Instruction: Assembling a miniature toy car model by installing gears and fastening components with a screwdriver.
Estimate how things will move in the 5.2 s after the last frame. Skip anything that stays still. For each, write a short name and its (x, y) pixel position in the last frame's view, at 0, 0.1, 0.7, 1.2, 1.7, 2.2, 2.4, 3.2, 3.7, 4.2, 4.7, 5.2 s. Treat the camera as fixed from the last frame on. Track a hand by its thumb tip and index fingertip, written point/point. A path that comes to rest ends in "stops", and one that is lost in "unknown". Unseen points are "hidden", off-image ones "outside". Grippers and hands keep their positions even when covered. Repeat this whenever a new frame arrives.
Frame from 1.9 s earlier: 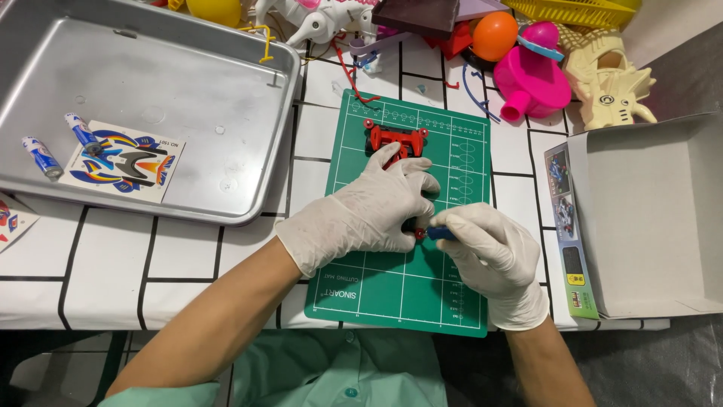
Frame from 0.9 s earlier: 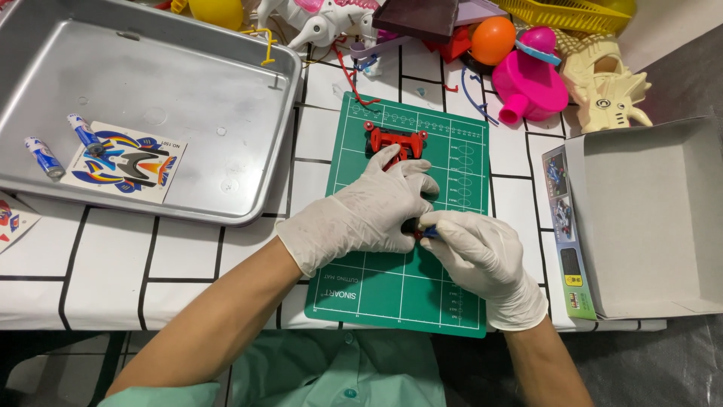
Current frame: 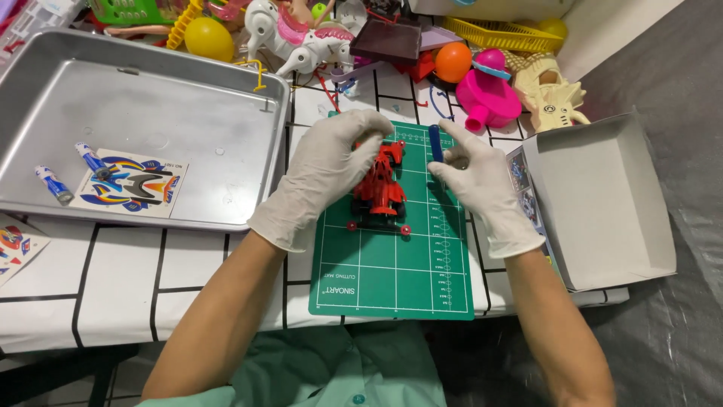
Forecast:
red toy car: (380, 187) (380, 187) (377, 182) (380, 179) (404, 157) (415, 150) (418, 151) (414, 133) (410, 133) (408, 136) (399, 132) (399, 117)
blue-handled screwdriver: (436, 149) (431, 144) (433, 132) stops
left hand: (378, 136)/(394, 127) (363, 125)/(379, 118) (368, 152)/(346, 153) (381, 167)/(353, 144) (414, 153)/(402, 143) (413, 139)/(412, 134) (418, 139)/(417, 134) (411, 118)/(403, 112) (398, 115)/(397, 117) (390, 118)/(392, 127) (380, 117)/(382, 126) (381, 102)/(386, 114)
right hand: (432, 168)/(443, 120) (426, 161)/(433, 124) (395, 161)/(406, 138) (384, 168)/(401, 135) (413, 137)/(422, 112) (434, 131)/(442, 106) (439, 128)/(437, 119) (424, 147)/(420, 129) (424, 153)/(423, 127) (434, 141)/(425, 129) (439, 138)/(442, 130) (416, 151)/(418, 153)

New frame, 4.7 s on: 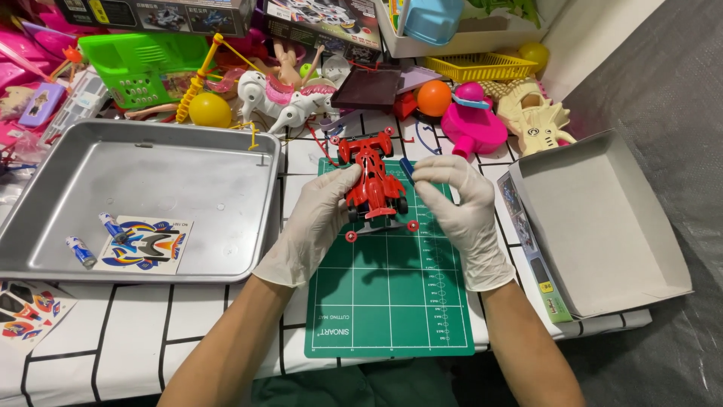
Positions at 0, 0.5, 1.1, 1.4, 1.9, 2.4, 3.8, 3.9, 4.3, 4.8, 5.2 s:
red toy car: (373, 181) (362, 173) (360, 172) (361, 170) (356, 168) (346, 161) (379, 188) (384, 193) (380, 212) (346, 231) (351, 233)
gray cardboard box base: (600, 224) (600, 224) (600, 224) (600, 224) (600, 224) (601, 215) (371, 255) stops
left hand: (358, 167)/(365, 173) (353, 156)/(363, 164) (352, 158)/(360, 160) (354, 159)/(360, 159) (344, 152)/(352, 155) (328, 152)/(340, 154) (381, 181)/(375, 173) (380, 191)/(374, 186) (340, 185)/(346, 150) (303, 153)/(316, 149) (172, 237)/(200, 205)
right hand: (411, 183)/(412, 176) (388, 199)/(388, 202) (390, 195)/(391, 202) (392, 195)/(396, 206) (507, 217)/(530, 193) (560, 247)/(564, 233) (359, 205)/(384, 143) (370, 195)/(392, 139) (362, 215)/(380, 161) (333, 224)/(345, 181) (391, 227)/(392, 188)

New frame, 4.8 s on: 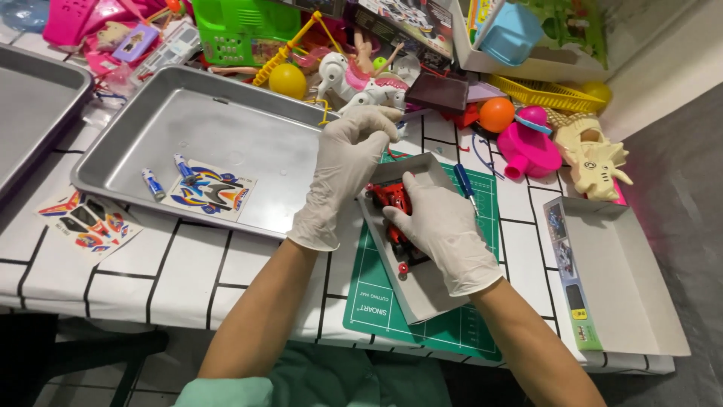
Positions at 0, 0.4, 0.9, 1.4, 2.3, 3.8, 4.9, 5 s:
red toy car: (399, 220) (403, 224) (403, 224) (403, 224) (410, 225) (410, 241) (424, 253) (424, 253)
box lid with blue race car print: (612, 275) (612, 275) (612, 275) (612, 275) (612, 275) (612, 275) (612, 275) (657, 297)
blue and orange sticker sheet: (210, 190) (210, 190) (225, 192) (226, 177) (472, 208) (432, 218) (452, 235) (452, 235)
left hand: (387, 137)/(402, 134) (238, 191)/(267, 167) (216, 203)/(246, 181) (242, 162)/(250, 162) (413, 212)/(411, 163) (407, 260)/(411, 177) (394, 192)/(395, 163) (399, 199)/(405, 170)
right hand: (391, 211)/(407, 174) (453, 224)/(461, 188) (477, 256)/(477, 229) (478, 252)/(478, 224) (489, 184)/(481, 156) (442, 189)/(427, 166) (581, 321)/(583, 275) (590, 324)/(587, 283)

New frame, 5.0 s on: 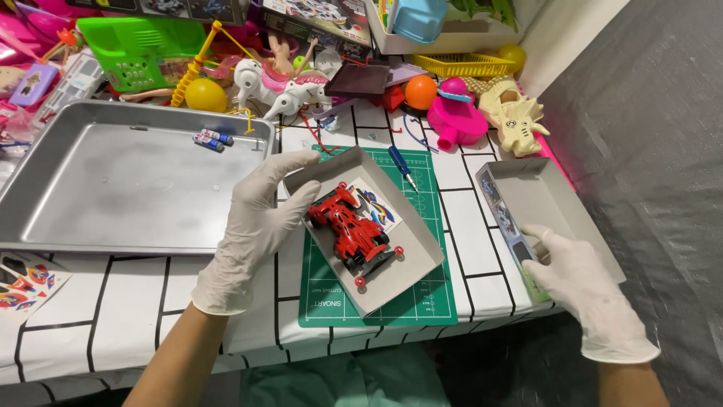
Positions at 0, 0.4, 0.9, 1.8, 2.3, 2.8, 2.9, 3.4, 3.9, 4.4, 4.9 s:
gray cardboard box base: (364, 231) (367, 232) (340, 270) hidden hidden hidden hidden hidden hidden hidden hidden
box lid with blue race car print: (546, 223) (590, 226) (386, 201) (368, 221) (369, 221) (375, 223) (374, 224) (373, 228) (378, 233) stops
left hand: (316, 184)/(315, 156) (337, 185)/(339, 149) (321, 182)/(292, 147) (317, 206)/(269, 164) (330, 194)/(267, 141) (312, 162)/(291, 164) (318, 159)/(297, 173) (326, 160)/(299, 176) (332, 162)/(306, 171) (338, 163)/(311, 171) (329, 167)/(305, 169)
right hand: (529, 265)/(522, 228) (664, 265)/(655, 217) (469, 200)/(448, 177) (424, 238)/(424, 198) (417, 226)/(415, 191) (351, 145)/(349, 129) (351, 150)/(346, 136) (354, 144)/(352, 147) (355, 157)/(355, 158) stops

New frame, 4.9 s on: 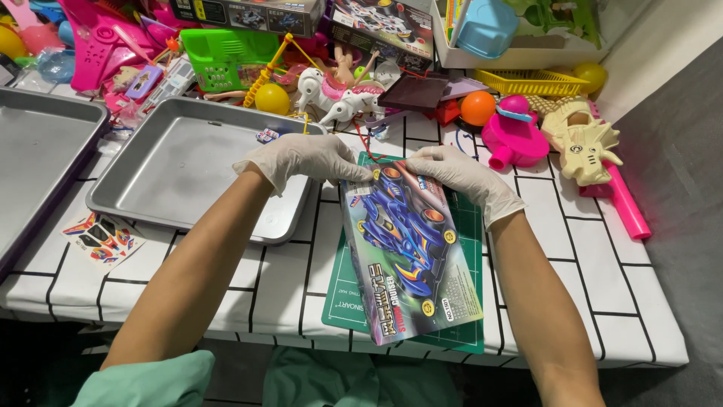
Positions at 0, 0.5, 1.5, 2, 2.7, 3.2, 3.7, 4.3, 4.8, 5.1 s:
left hand: (372, 176)/(351, 175) (377, 185)/(351, 184) (375, 178)/(353, 172) (372, 190)/(353, 181) (372, 193)/(356, 188) (369, 196)/(353, 187) (366, 198)/(351, 187) (371, 196)/(355, 186) (370, 199)/(352, 188) (375, 195)/(351, 184)
right hand: (397, 170)/(398, 171) (396, 171)/(398, 176) (406, 162)/(412, 169) (408, 170)/(413, 175) (411, 173)/(411, 171) (415, 171)/(420, 169) (409, 164)/(411, 163) (414, 163)/(414, 167) (407, 166)/(414, 174) (406, 167)/(413, 175)

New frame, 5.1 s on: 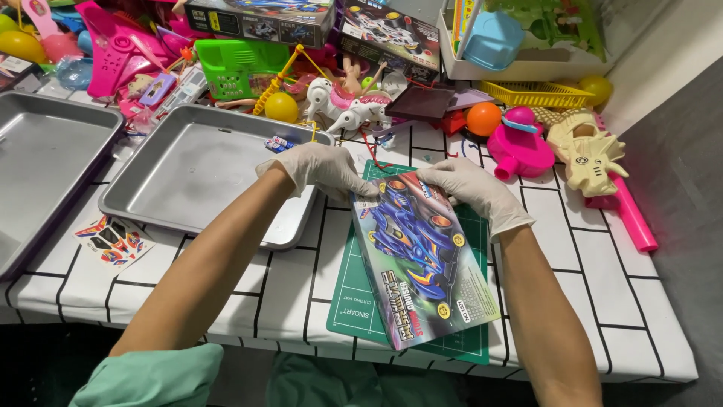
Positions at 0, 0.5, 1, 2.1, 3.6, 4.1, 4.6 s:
box lid with blue race car print: (423, 257) (420, 268) (423, 269) (425, 260) (429, 244) (425, 235) (415, 222)
left hand: (381, 203)/(358, 191) (370, 197)/(368, 183) (384, 203)/(374, 149) (388, 285)/(367, 250) unknown
right hand: (412, 175)/(419, 184) (421, 173)/(420, 185) (415, 186)/(418, 174) (463, 278)/(469, 258) (475, 270)/(476, 255) (472, 226)/(473, 251) (470, 200)/(464, 241)

